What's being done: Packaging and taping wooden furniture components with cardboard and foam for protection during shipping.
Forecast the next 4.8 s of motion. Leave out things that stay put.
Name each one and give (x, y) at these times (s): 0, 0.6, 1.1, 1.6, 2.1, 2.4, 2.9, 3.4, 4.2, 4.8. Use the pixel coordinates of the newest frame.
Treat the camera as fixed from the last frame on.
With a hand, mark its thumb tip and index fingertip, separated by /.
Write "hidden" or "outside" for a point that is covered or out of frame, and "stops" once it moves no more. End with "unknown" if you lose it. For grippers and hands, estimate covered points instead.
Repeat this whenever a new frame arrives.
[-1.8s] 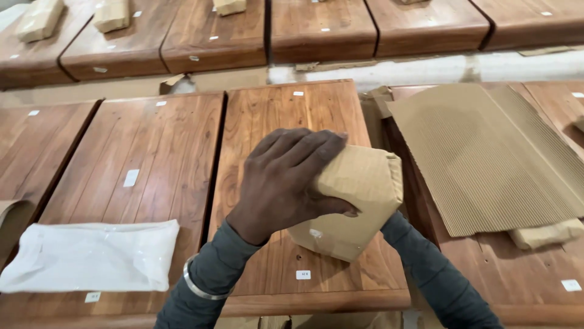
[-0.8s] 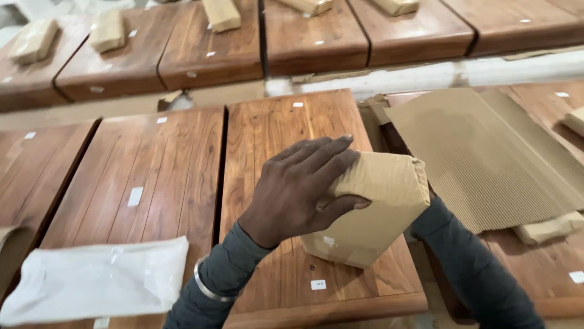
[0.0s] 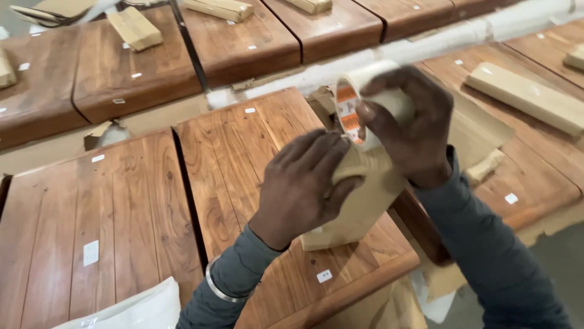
taped cardboard-wrapped parcel: (351, 194) (337, 193) (310, 156) (268, 167) (261, 199) (262, 200) (265, 198) (265, 198) (264, 194) (270, 194)
roll of clear packing tape: (372, 105) (387, 149) (321, 121) (339, 229) (324, 225) (319, 220) (357, 245) (370, 252) (381, 248) (405, 275)
left hand: (362, 180)/(342, 143) (339, 151)/(324, 131) (290, 105)/(271, 96) (204, 117)/(197, 120) (215, 162)/(205, 150) (254, 180)/(235, 166) (317, 221)/(297, 191) (351, 232)/(348, 225) (345, 229)/(345, 230) (350, 255)/(338, 220)
right hand: (364, 99)/(372, 94) (403, 146)/(401, 148) (327, 127)/(329, 122) (341, 231)/(344, 230) (326, 226)/(329, 225) (319, 221)/(322, 222) (339, 233)/(343, 219) (352, 243)/(354, 236) (375, 242)/(376, 238) (403, 268)/(402, 267)

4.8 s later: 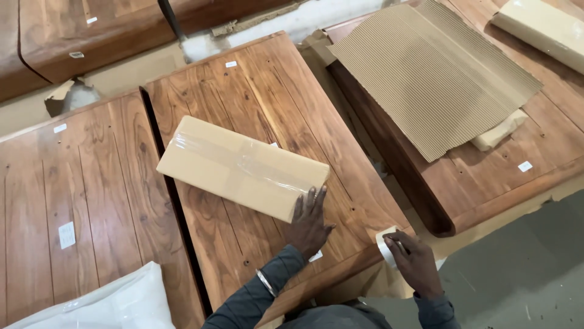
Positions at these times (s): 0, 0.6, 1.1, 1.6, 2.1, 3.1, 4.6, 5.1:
taped cardboard-wrapped parcel: (243, 168) (251, 168) (253, 157) (217, 154) stops
roll of clear packing tape: (390, 247) (395, 241) (387, 222) (372, 228) (348, 238) outside (226, 290) (226, 290)
corrugated cardboard sheet: (434, 76) (434, 76) (434, 76) (434, 76) (433, 63) (359, 135) (201, 133) (77, 181)
left hand: (335, 226)/(322, 191) (277, 196)/(239, 184) (269, 190)/(242, 175) (348, 233)/(347, 216) (335, 242)/(336, 236) outside/(277, 323) (127, 316)/(121, 302) (58, 267)/(61, 262)
right hand: (389, 240)/(388, 238) (392, 236)/(391, 234) (380, 226)/(377, 221) (378, 234)/(376, 226) (442, 141)/(457, 128) (352, 218)/(364, 196) (222, 207)/(203, 190) (158, 252)/(131, 244)

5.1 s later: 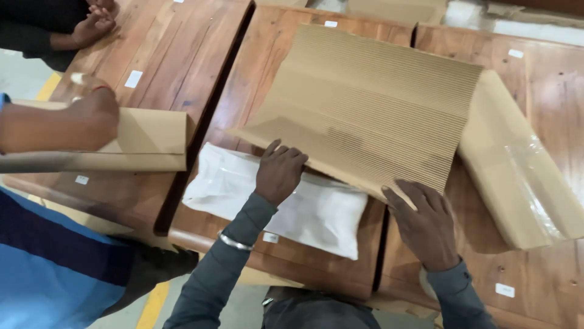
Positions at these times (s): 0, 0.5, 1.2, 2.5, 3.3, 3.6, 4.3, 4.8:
corrugated cardboard sheet: (370, 110) (357, 108) (326, 94) (298, 172) (300, 178) stops
white foam-wrapped component: (276, 201) (275, 201) (274, 262) (294, 166) (292, 173) stops
left hand: (301, 163)/(305, 161) (304, 146)/(300, 147) (281, 112)/(282, 110) (250, 239)/(252, 225) (216, 179)/(216, 160) (226, 183)/(220, 162) stops
right hand: (391, 213)/(382, 193) (303, 244)/(308, 225) (322, 316)/(343, 286) (325, 206)/(328, 196) (355, 231)/(374, 209) (366, 230)/(379, 213) (361, 231)/(373, 221) (361, 230)/(375, 220)

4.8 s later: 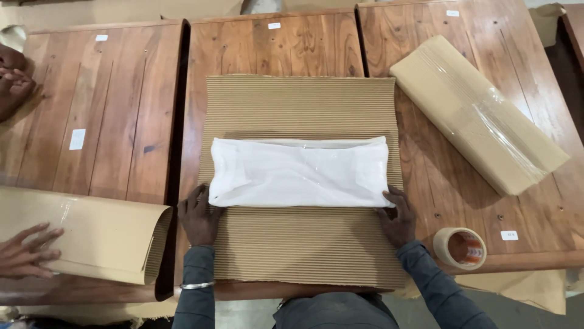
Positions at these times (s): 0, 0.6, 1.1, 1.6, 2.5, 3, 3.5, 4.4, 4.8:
roll of clear packing tape: (460, 249) (460, 249) (460, 249) (460, 249) (460, 249) (460, 249) (460, 249) (413, 207) (317, 166)
corrugated cardboard sheet: (301, 181) (301, 181) (303, 164) (303, 140) (305, 159) (306, 171) (308, 172) (297, 177) (304, 176)
left hand: (223, 207)/(210, 189) (221, 203)/(209, 186) (229, 199)/(209, 183) (301, 188)/(293, 167) (310, 189)/(293, 169) (306, 207)/(297, 187) (313, 210)/(304, 195) (318, 216)/(302, 186) (312, 217)/(305, 188)
right hand: (376, 207)/(387, 193) (373, 210)/(383, 194) (362, 259)/(355, 248) (353, 143)/(356, 142) (309, 172)/(302, 163) (318, 185)/(308, 172) (318, 191)/(310, 178) (407, 229)/(412, 212) (319, 182)/(323, 161)

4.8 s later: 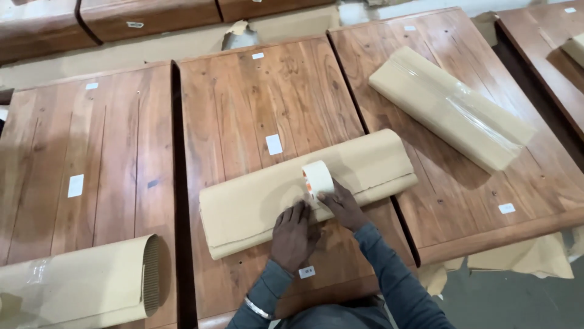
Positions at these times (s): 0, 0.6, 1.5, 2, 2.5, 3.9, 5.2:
roll of clear packing tape: (318, 180) (323, 179) (324, 187) (323, 187) (323, 186) (348, 237) (320, 146)
corrugated cardboard sheet: (306, 192) (310, 186) (310, 186) (310, 186) (312, 183) (309, 186) (279, 166)
left hand: (319, 231)/(307, 204) (315, 164)/(313, 164) (303, 153)/(297, 156) (316, 148)/(312, 152) (320, 234)/(316, 216) (326, 245)/(315, 217) (206, 199)/(180, 208)
right hand: (319, 196)/(318, 176) (319, 192)/(322, 175) (325, 200)/(331, 187) (327, 200)/(331, 186) (334, 194)/(334, 177) (338, 220)/(336, 227) (298, 134)/(296, 132)

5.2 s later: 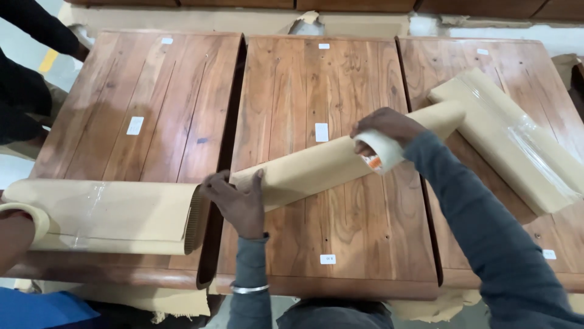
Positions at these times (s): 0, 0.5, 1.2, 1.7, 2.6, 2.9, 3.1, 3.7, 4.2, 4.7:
roll of clear packing tape: (379, 151) (372, 160) (370, 186) (378, 196) (380, 195) (381, 195) (381, 195) (354, 199) (359, 162) (375, 157)
corrugated cardboard sheet: (333, 160) (340, 153) (346, 164) (353, 166) (389, 177) (391, 214) (392, 237) (379, 252) (386, 197) (381, 194)
left hand: (258, 173)/(234, 174) (336, 153)/(335, 132) (377, 163)/(349, 141) (376, 170)/(352, 156) (402, 197)/(372, 180) (408, 227)/(382, 207) (404, 258)/(390, 240) (411, 272)/(397, 253) (407, 206)/(383, 187) (378, 214)/(361, 189)
right hand: (356, 136)/(353, 133) (361, 139)/(357, 144) (368, 190)/(361, 184) (364, 216)/(360, 205) (351, 210)/(348, 202) (392, 249)/(384, 243) (437, 257)/(422, 249) (342, 186)/(339, 177) (350, 145)/(344, 142) (368, 137)/(353, 135)

